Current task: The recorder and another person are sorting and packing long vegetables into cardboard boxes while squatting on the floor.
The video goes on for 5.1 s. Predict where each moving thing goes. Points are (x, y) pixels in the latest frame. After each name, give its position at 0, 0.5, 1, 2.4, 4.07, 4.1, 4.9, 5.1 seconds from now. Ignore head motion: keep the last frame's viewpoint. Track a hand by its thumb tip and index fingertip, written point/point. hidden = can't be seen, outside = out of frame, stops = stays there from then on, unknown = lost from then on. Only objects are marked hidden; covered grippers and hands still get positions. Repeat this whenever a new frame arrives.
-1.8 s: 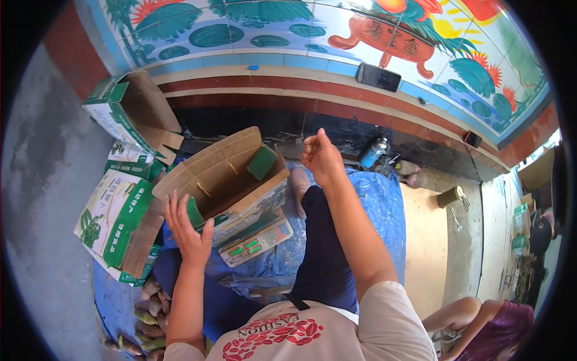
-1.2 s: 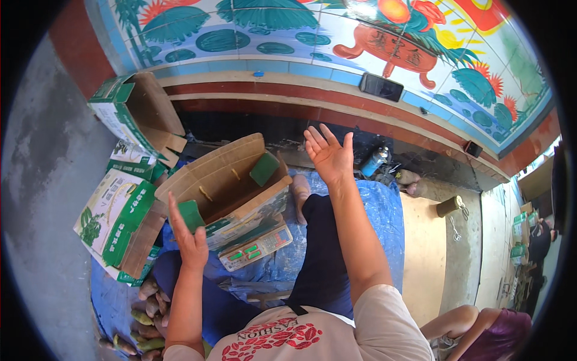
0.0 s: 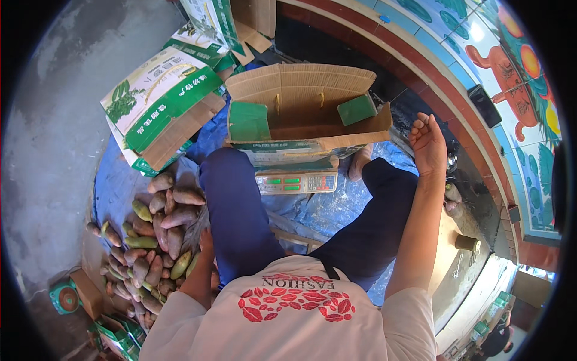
large purple root vegetable: (180, 217) (180, 217) (180, 217) (180, 217) (180, 217) (180, 217) (180, 217) (169, 197)
left hand: (214, 233)/(210, 225) (223, 249)/(221, 244) (231, 230)/(229, 226) (212, 230)/(206, 223) (213, 223)/(198, 213) (213, 222)/(198, 212) (210, 226)/(193, 214) (171, 205)/(151, 202)
right hand: (432, 116)/(419, 116) (424, 115)/(412, 115) (416, 114)/(405, 114) (413, 111)/(402, 113) (406, 115)/(397, 115) (405, 116)/(396, 115) (355, 145)/(362, 128) (353, 146)/(359, 132)

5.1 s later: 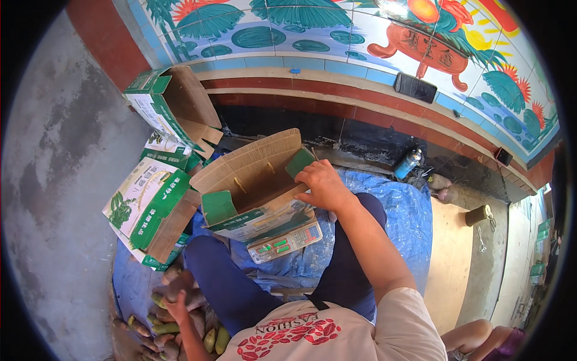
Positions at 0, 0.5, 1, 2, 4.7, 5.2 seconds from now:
large purple root vegetable: (179, 285) (196, 203) (257, 188) hidden hidden hidden
left hand: (181, 291)/(164, 292) (184, 220)/(167, 204) (261, 195)/(245, 177) (242, 193)/(234, 191) (244, 197)/(237, 199) (239, 198)/(234, 198)
right hand: (301, 196)/(301, 182) (295, 204)/(296, 193) (289, 201)/(291, 193) (284, 195)/(286, 191) unknown

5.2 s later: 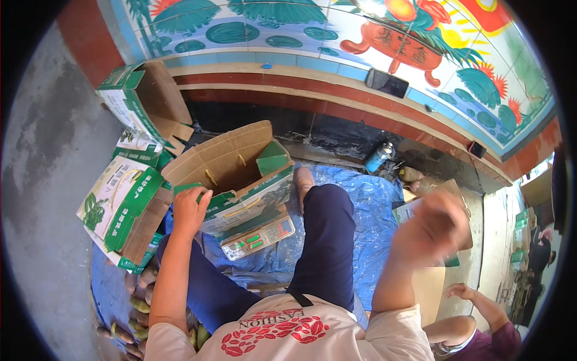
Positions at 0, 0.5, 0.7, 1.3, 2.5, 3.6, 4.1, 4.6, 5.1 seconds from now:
small green and white cardboard box: (413, 215) (413, 215) (413, 215) (413, 215) (413, 215) (413, 215) (413, 215) (413, 215) (432, 209)
left hand: (210, 193)/(205, 194) (200, 199)/(197, 198) (197, 201)/(195, 199) (199, 200)/(199, 196) (198, 195)/(199, 193) (191, 194)/(194, 193) (192, 194)/(194, 193) (196, 194)/(197, 193) (191, 193)/(193, 192)
right hand: (450, 242)/(439, 205) (370, 117)/(340, 127) (356, 119)/(329, 130) (380, 131)/(352, 138) (396, 142)/(368, 116) (394, 136)/(366, 126) (349, 132)/(331, 138) (419, 194)/(427, 186) (433, 232)/(436, 231)

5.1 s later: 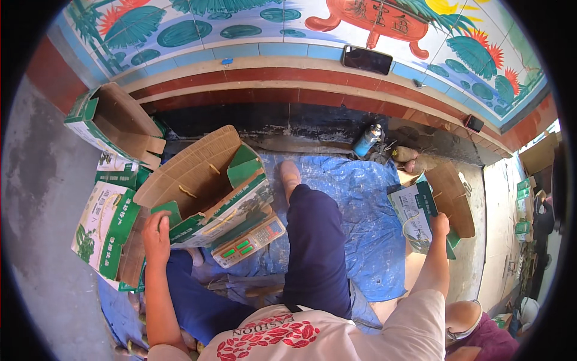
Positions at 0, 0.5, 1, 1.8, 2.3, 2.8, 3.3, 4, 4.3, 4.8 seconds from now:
small green and white cardboard box: (429, 209) (425, 204) (428, 181) (408, 176) (394, 200) (358, 160) (345, 154) (337, 145) stops
left hand: (164, 218)/(167, 215) (164, 218)/(166, 216) (164, 219)/(165, 217) (169, 224)/(169, 223) (170, 222)/(171, 221) (171, 221)/(171, 220) (169, 223)/(169, 222) (174, 224)/(173, 223) stops
right hand: (432, 216)/(436, 215) (446, 204)/(447, 206) (446, 179)/(445, 180) (416, 186)/(416, 185) (430, 193)/(431, 193) (378, 191)/(375, 185) (365, 181)/(365, 183) (349, 165)/(348, 165) (350, 167)/(352, 161) (349, 166)/(356, 153)

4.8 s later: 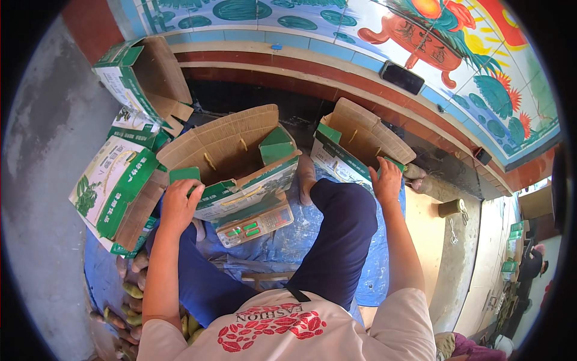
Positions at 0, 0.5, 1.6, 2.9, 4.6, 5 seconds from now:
large green and white cardboard box: (234, 166) (226, 172) (220, 174) (230, 166) (229, 174) (228, 169)
thick green radish: hidden hidden hidden (180, 299) (193, 298) (199, 297)
left hand: (202, 188)/(198, 186) (213, 209)/(209, 202) (217, 191)/(215, 193) (227, 185)/(226, 183) (218, 280)/(210, 266) (229, 281)/(227, 279)
right hand: (370, 169)/(378, 158) (292, 170)/(290, 157) (281, 175)/(275, 174) (288, 155)/(280, 150) (257, 181)/(249, 169) (257, 181)/(250, 170)

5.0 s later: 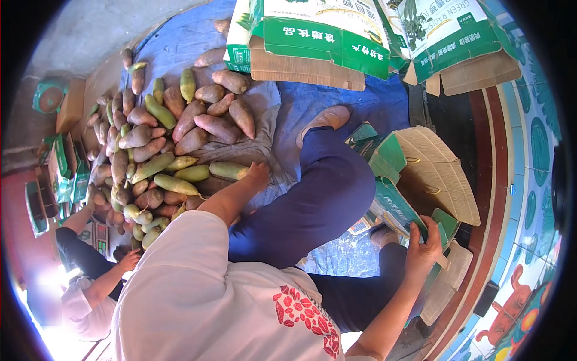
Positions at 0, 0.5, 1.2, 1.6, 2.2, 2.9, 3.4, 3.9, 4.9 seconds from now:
thick green radish: (230, 170) (240, 162) (303, 120) (496, 267) hidden hidden hidden hidden hidden
tapered green radish: (176, 185) (176, 185) (176, 185) (176, 185) (176, 185) (176, 185) (176, 185) (169, 186) (206, 147)
left hand: (262, 188)/(262, 184) (240, 151)/(236, 150) (224, 59)/(245, 70) (397, 57)/(413, 80) (433, 191)/(422, 188) (250, 100)/(243, 106) (198, 205)/(198, 192) (212, 202)/(210, 194) (185, 121)/(191, 129)
right hand: (413, 226)/(423, 218) (401, 221)/(415, 213) (401, 205)/(410, 207) (399, 212)/(406, 214) (405, 212)/(409, 213) (411, 211)/(415, 212) (417, 214)/(421, 210) (414, 220)/(420, 214) (411, 219)/(419, 216)

